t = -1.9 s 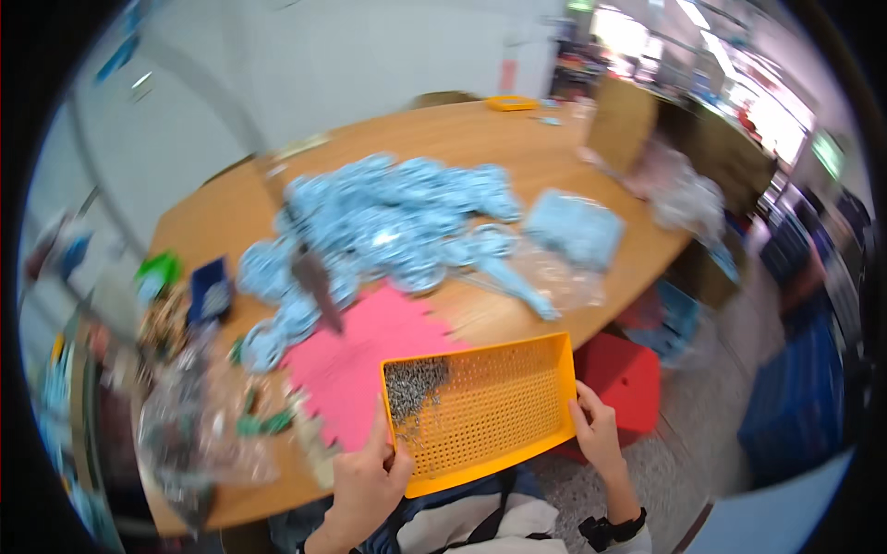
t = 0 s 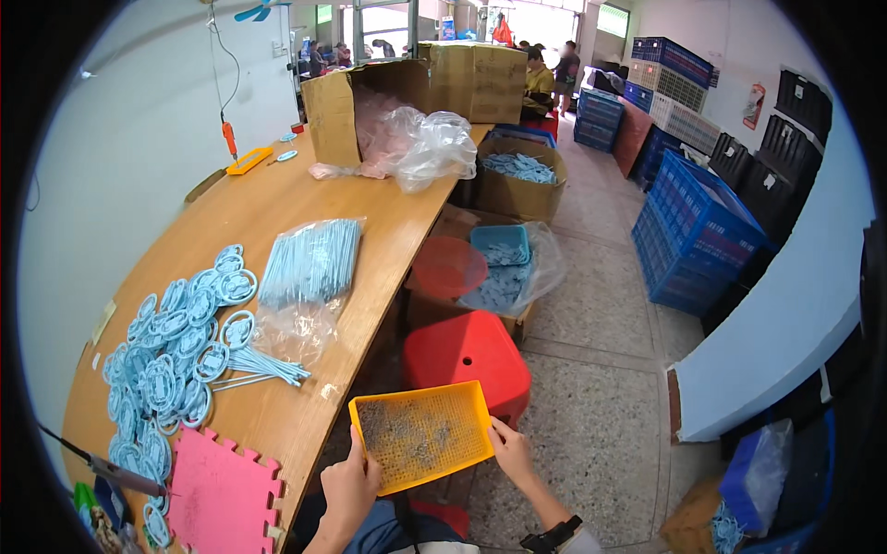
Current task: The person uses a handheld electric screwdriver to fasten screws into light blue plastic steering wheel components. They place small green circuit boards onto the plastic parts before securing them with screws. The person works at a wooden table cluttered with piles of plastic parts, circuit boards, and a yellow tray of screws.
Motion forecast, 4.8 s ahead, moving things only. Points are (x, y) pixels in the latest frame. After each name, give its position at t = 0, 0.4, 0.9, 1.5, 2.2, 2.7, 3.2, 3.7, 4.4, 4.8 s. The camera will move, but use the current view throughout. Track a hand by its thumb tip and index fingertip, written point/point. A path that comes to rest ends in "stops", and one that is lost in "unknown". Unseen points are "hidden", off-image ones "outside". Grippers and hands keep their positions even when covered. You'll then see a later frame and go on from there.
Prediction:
yellow perforated screw tray: (423, 435) (415, 438) (431, 440) (423, 439) (417, 446) (407, 456) (446, 450) (449, 441) (424, 447) (457, 440)
left hand: (370, 459)/(350, 427) (370, 462)/(345, 429) (390, 471)/(380, 466) (372, 461)/(360, 447) (369, 462)/(362, 456) (357, 482)/(348, 472) (392, 470)/(385, 461) (388, 464)/(383, 465) (368, 469)/(362, 474) (402, 464)/(393, 467)
right hand: (491, 428)/(489, 417) (480, 428)/(478, 417) (488, 435)/(485, 413) (492, 430)/(489, 420) (484, 436)/(481, 428) (478, 433)/(476, 425) (517, 434)/(513, 425) (518, 426)/(516, 414) (494, 434)/(492, 423) (527, 424)/(524, 414)

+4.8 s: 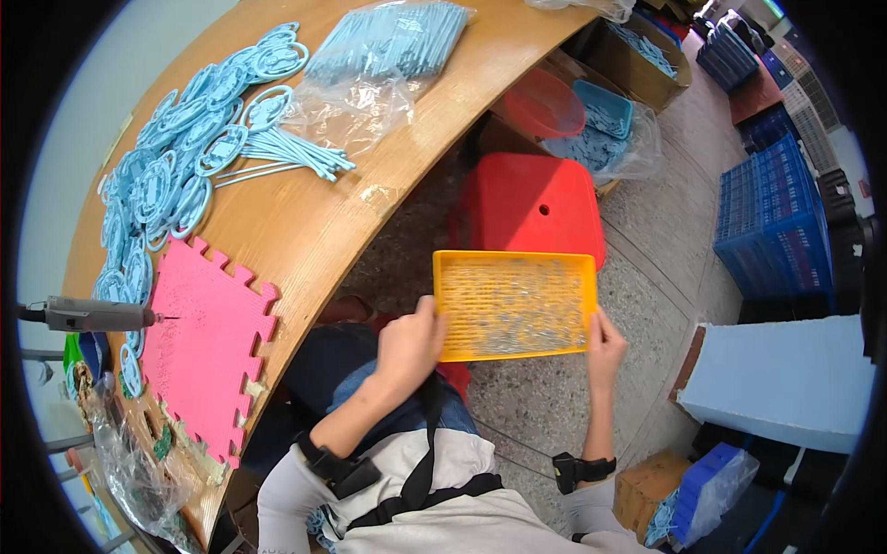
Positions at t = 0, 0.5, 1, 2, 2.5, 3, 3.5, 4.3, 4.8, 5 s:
yellow perforated screw tray: (514, 305) (477, 291) (485, 302) (513, 303) (463, 291) (492, 293) (475, 300) (491, 291) (472, 278) (478, 274)
left hand: (440, 316)/(427, 316) (401, 313)/(392, 313) (409, 315)/(397, 314) (437, 317)/(427, 314) (389, 310)/(380, 309) (416, 308)/(408, 306) (407, 315)/(397, 317) (412, 310)/(404, 314) (417, 292)/(404, 308) (403, 297)/(396, 302)
right hand: (593, 317)/(594, 302) (567, 300)/(567, 284) (567, 309)/(567, 296) (591, 310)/(590, 298) (560, 304)/(561, 288) (572, 302)/(573, 291) (555, 295)/(554, 286) (577, 291)/(580, 275) (543, 293)/(541, 281) (560, 285)/(560, 273)

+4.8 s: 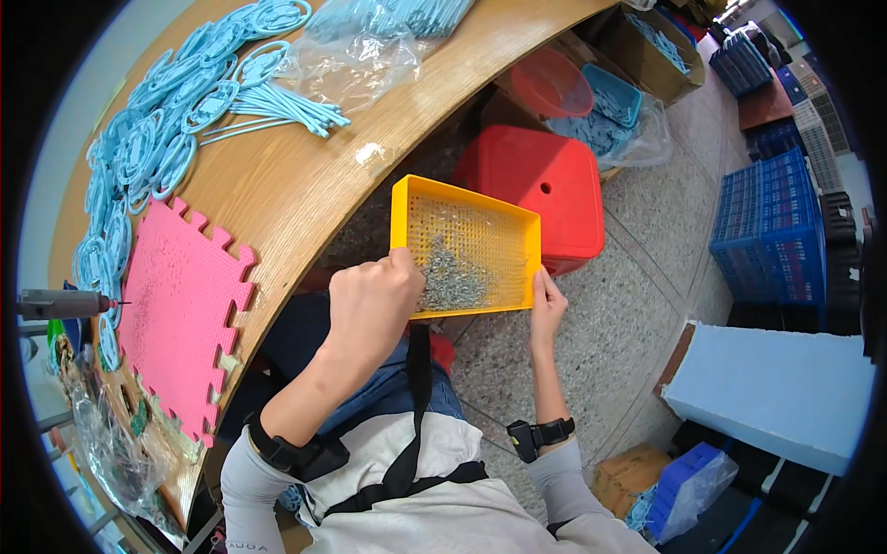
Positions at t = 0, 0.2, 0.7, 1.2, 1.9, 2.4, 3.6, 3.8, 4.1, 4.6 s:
yellow perforated screw tray: (467, 252) (474, 248) (506, 272) (467, 276) (451, 272) (493, 266) (464, 278) (479, 283) (453, 282) (435, 285)
left hand: (408, 263)/(393, 279) (393, 268)/(384, 272) (418, 286)/(410, 297) (385, 296)/(378, 306) (373, 290)/(364, 299) (400, 290)/(392, 295) (407, 318)/(399, 323) (420, 322)/(413, 323) (403, 320)/(389, 331) (351, 339)/(340, 351)
right hand: (539, 274)/(538, 261) (559, 267)/(559, 255) (591, 292)/(592, 278) (561, 285)/(561, 269) (548, 284)/(550, 270) (590, 282)/(595, 261) (543, 274)/(542, 263) (549, 279)/(546, 270) (532, 274)/(532, 264) (554, 248)/(553, 240)

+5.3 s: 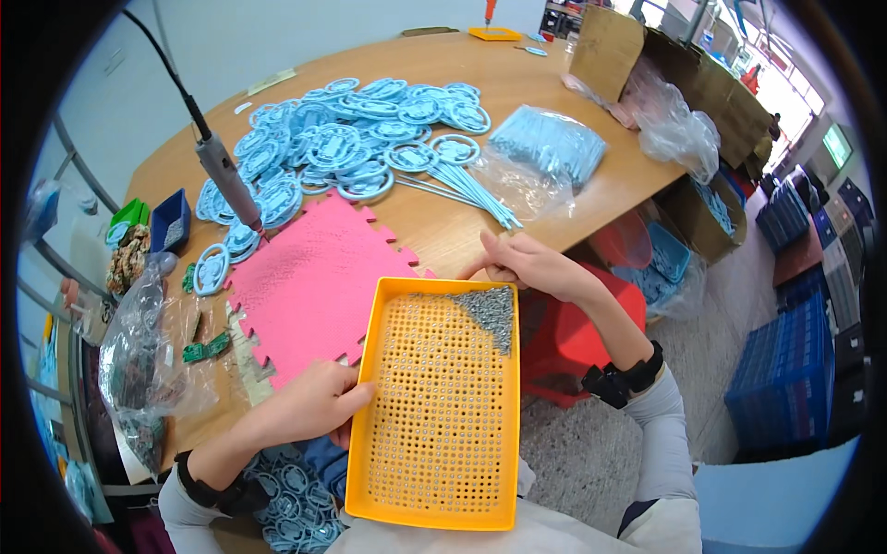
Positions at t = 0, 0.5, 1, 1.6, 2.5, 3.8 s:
yellow perforated screw tray: (439, 399) (364, 387) (289, 390) (278, 388) (307, 269) (300, 269)
gray electric screwdriver: (229, 180) (229, 180) (229, 180) (229, 180) (435, 118) (275, 199)
left hand: (372, 388)/(364, 410) (291, 391)/(298, 417) (239, 420)/(251, 444) (249, 445)/(273, 448) (314, 297)/(334, 299) (285, 345)/(304, 348)
right hand: (480, 242)/(468, 280) (348, 235)/(345, 253) (302, 339)/(304, 335) (293, 227)/(305, 189) (409, 158)/(422, 127) (336, 236)/(329, 172)

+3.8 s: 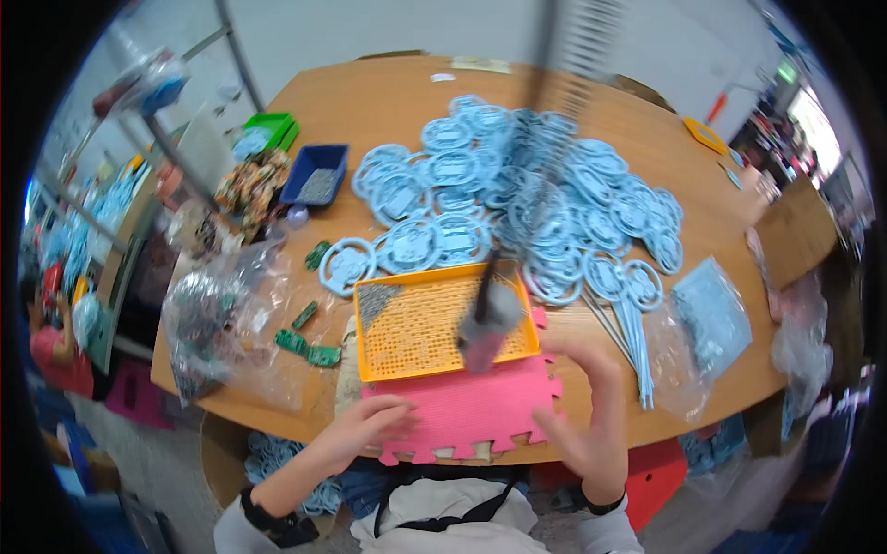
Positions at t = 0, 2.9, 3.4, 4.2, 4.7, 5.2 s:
light blue plastic steering wheel: hidden (438, 438) (438, 402) (471, 426) (472, 424) (463, 422)
small green and brown circuit board: (323, 356) (323, 356) (323, 356) (330, 363) (346, 391) (349, 391)
left hand: (401, 407)/(414, 408) (433, 408)/(426, 392) (326, 366)/(324, 349) (324, 362)/(315, 348) (331, 413)/(332, 398) (344, 399)/(345, 389)
right hand: (530, 404)/(565, 342) outside (472, 399)/(483, 383) (511, 412)/(521, 389) (496, 407)/(499, 398) (491, 410)/(490, 400)

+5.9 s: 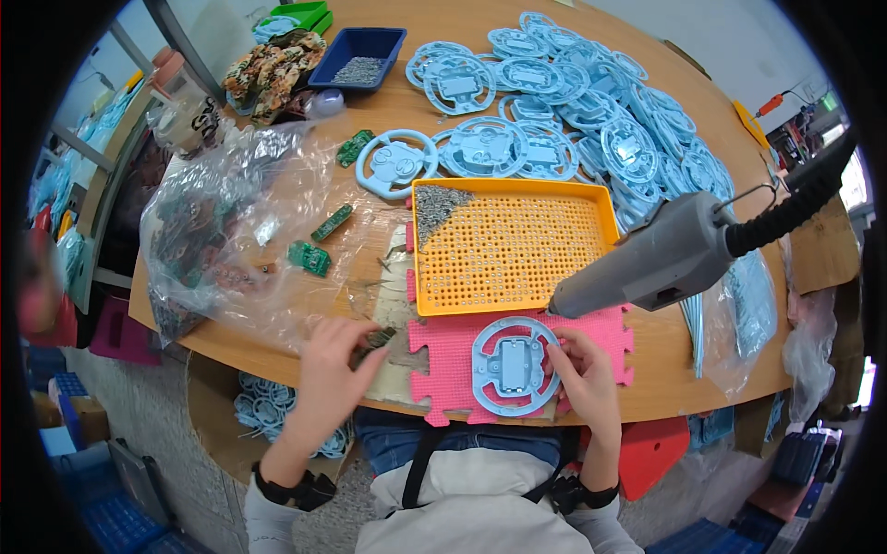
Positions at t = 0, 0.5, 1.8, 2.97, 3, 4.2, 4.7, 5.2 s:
light blue plastic steering wheel: (516, 366) (515, 366) (493, 368) (490, 368) (498, 369) stops
small green and brown circuit board: (378, 338) (389, 359) (492, 368) (487, 369) (494, 370) stops
left hand: (384, 357)/(371, 327) (385, 366)/(391, 355) (489, 387)/(493, 363) (494, 398)/(492, 365) (497, 400)/(495, 366) (498, 405)/(498, 366) (505, 404)/(499, 366) (505, 401)/(503, 365)
right hand: (549, 350)/(546, 337) (551, 351)/(547, 337) (526, 352)/(525, 339) (665, 304)/(667, 301) (668, 318)/(670, 314) (562, 372)/(555, 360) (560, 362)/(556, 354) (566, 368)/(560, 351)

